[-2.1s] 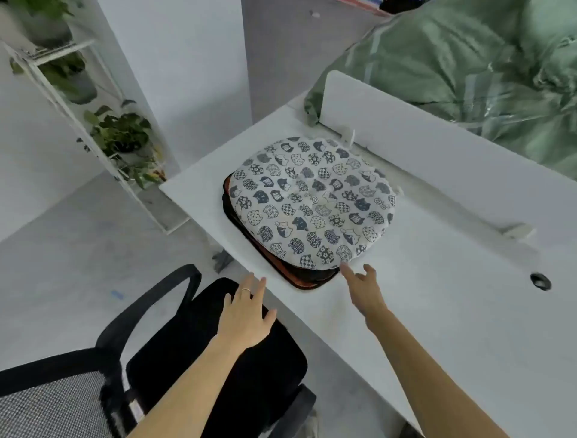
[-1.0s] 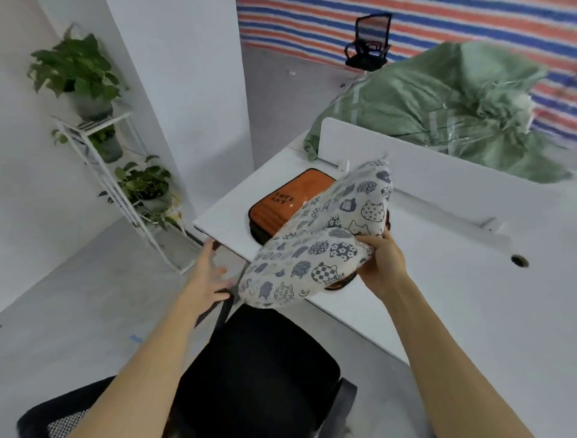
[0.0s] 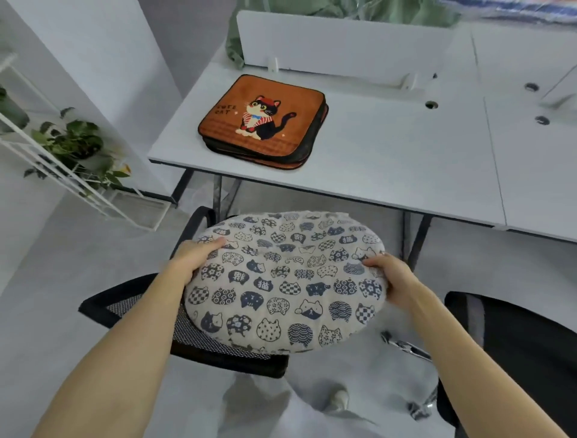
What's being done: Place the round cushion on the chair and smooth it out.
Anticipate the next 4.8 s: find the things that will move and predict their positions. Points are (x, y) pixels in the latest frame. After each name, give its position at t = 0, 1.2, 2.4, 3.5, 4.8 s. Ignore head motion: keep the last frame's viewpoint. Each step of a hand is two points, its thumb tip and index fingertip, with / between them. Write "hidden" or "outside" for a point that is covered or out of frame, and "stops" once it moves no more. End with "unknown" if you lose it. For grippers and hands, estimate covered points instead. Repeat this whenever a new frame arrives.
round white cat-print cushion: (287, 278) (251, 268) (259, 267) (258, 265) (264, 268)
left hand: (233, 236)/(213, 251) (211, 242)/(202, 243) (236, 258)/(236, 241) (262, 225)/(268, 211) (236, 304)/(240, 266)
right hand: (361, 265)/(360, 256) (291, 277)/(305, 268) (280, 268)/(295, 257) (274, 220)/(280, 211) (240, 308)/(262, 274)

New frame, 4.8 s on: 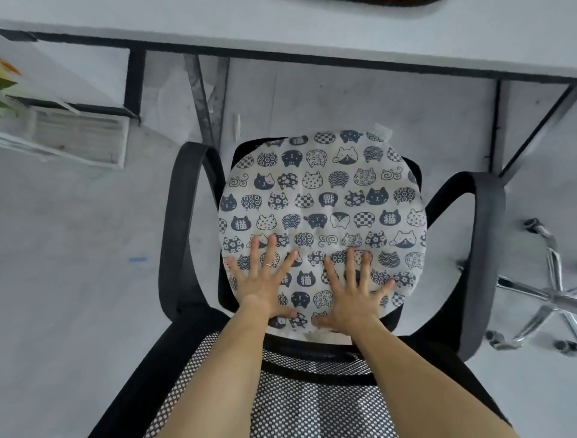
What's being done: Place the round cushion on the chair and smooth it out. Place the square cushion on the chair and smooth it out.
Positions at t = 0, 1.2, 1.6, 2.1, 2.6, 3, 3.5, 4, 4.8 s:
round white cat-print cushion: (322, 230) (321, 240) (320, 240) (319, 238) (320, 241) (334, 232) stops
left hand: (299, 312)/(289, 245) (249, 242)/(228, 242) (250, 238)/(226, 237) (249, 246)/(225, 244) (250, 244)/(219, 238) (323, 304)/(306, 286) unknown
right hand: (308, 319)/(332, 254) (380, 270)/(412, 272) (379, 265)/(410, 266) (382, 259)/(410, 253) (384, 264)/(423, 256) (418, 315)/(423, 269) unknown

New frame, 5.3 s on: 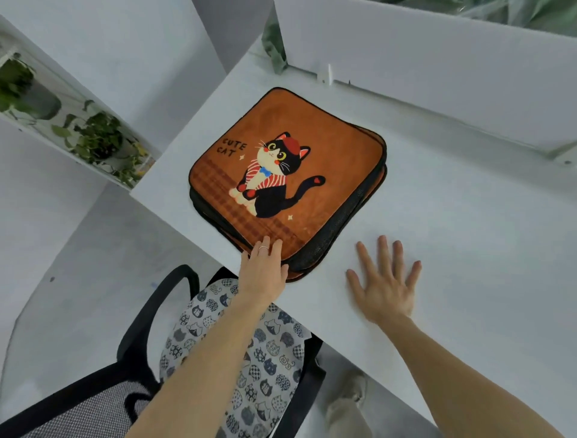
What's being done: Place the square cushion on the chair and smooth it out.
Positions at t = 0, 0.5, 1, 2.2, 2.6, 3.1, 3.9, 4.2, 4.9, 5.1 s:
square orange cat cushion: (283, 174) (281, 158) (343, 249) (427, 359) outside outside outside outside outside outside
left hand: (286, 262)/(277, 238) (267, 219)/(268, 214) (387, 370)/(382, 351) (366, 335)/(363, 337) outside outside outside outside outside outside
right hand: (352, 269)/(364, 242) (351, 272)/(366, 244) (430, 296)/(428, 285) outside outside unknown

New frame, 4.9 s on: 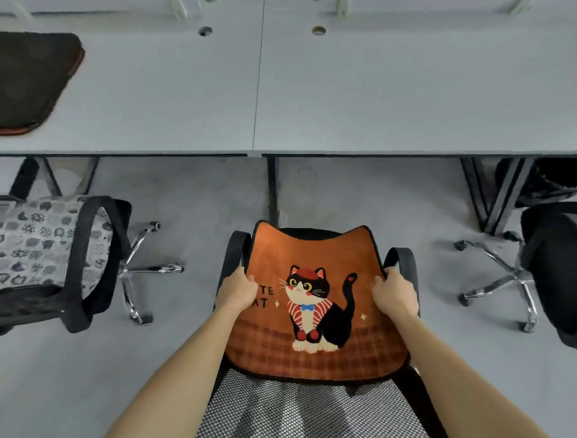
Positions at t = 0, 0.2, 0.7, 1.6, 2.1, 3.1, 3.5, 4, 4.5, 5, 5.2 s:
square orange cat cushion: (316, 305) (316, 282) (313, 296) (316, 291) stops
left hand: (249, 273)/(239, 264) (261, 274)/(254, 273) (264, 294)/(253, 285) (293, 281)/(285, 260) (307, 255)/(304, 237) (301, 288)/(293, 264) (292, 350)/(288, 300) (294, 318)/(285, 291) (256, 304)/(252, 295) (252, 287)/(250, 291) (253, 287)/(250, 290)
right hand: (379, 275)/(384, 267) (374, 266)/(376, 259) (368, 294)/(374, 290) (339, 282)/(351, 266) (341, 249)/(349, 247) (315, 281)/(341, 257) (321, 336)/(355, 297) (331, 305)/(358, 295) (369, 303)/(381, 305) (371, 305)/(379, 308) (371, 306)/(377, 308)

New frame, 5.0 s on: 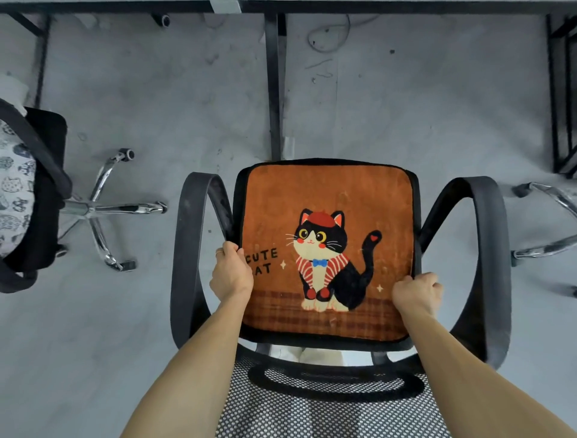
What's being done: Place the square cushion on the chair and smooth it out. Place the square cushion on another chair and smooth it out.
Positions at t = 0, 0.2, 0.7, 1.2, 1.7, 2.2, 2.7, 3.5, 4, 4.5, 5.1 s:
square orange cat cushion: (327, 251) (327, 252) (327, 252) (331, 234) stops
left hand: (237, 248)/(235, 252) (237, 248)/(234, 252) (244, 262)/(235, 247) (303, 348)/(294, 324) outside unknown
right hand: (411, 281)/(422, 283) (411, 281)/(418, 283) (403, 284)/(413, 273) (385, 339)/(378, 315) unknown

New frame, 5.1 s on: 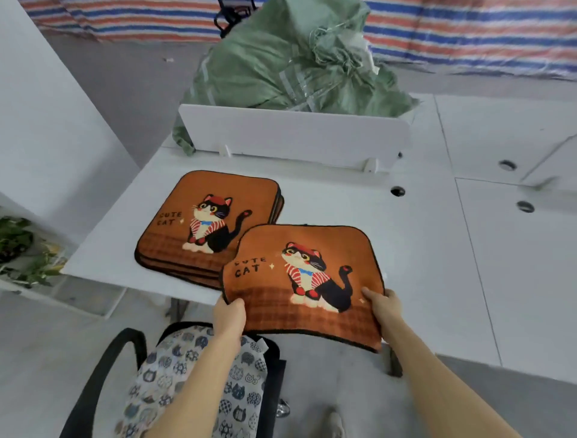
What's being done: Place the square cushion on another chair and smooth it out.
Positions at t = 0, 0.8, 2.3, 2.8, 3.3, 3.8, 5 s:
square orange cat cushion: (305, 282) (337, 331) hidden hidden hidden hidden outside
left hand: (238, 304)/(240, 292) (287, 307)/(278, 309) unknown
right hand: (360, 290)/(367, 294) (410, 354)/(407, 339) unknown

